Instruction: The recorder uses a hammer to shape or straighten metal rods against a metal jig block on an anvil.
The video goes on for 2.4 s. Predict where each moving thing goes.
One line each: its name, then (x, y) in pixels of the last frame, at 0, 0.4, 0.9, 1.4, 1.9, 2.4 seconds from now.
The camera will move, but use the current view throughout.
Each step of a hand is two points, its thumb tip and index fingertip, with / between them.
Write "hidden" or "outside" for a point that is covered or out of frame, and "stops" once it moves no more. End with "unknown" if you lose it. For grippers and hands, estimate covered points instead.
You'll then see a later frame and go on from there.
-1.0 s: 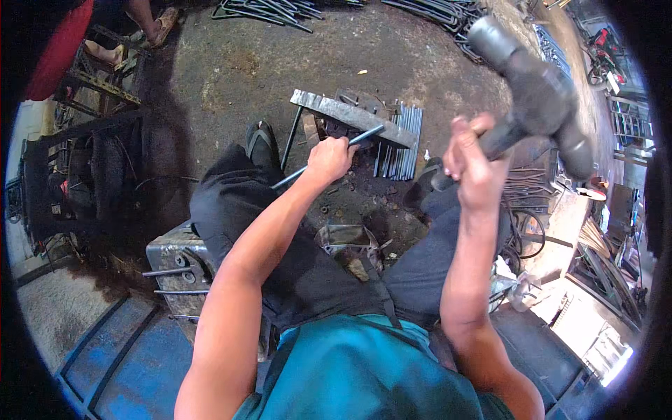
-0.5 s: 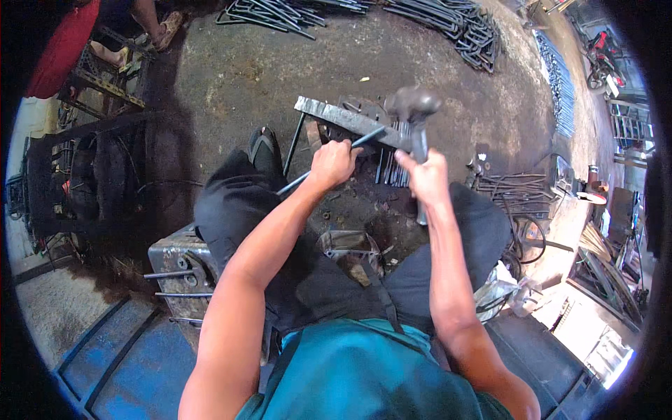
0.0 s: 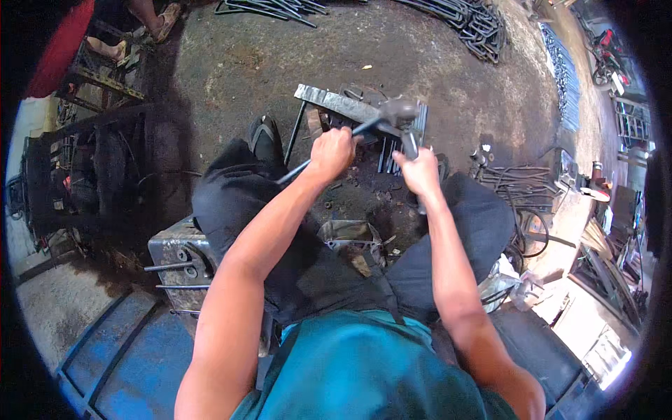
ball-peen hammer: (406, 132) (454, 86) (413, 124) (450, 127) (467, 99) (413, 127)
right hand: (396, 150)/(406, 160) (424, 118)/(436, 131) (400, 141)/(408, 145) (411, 143)/(422, 154) (429, 133)/(443, 144) (407, 157)/(416, 159)

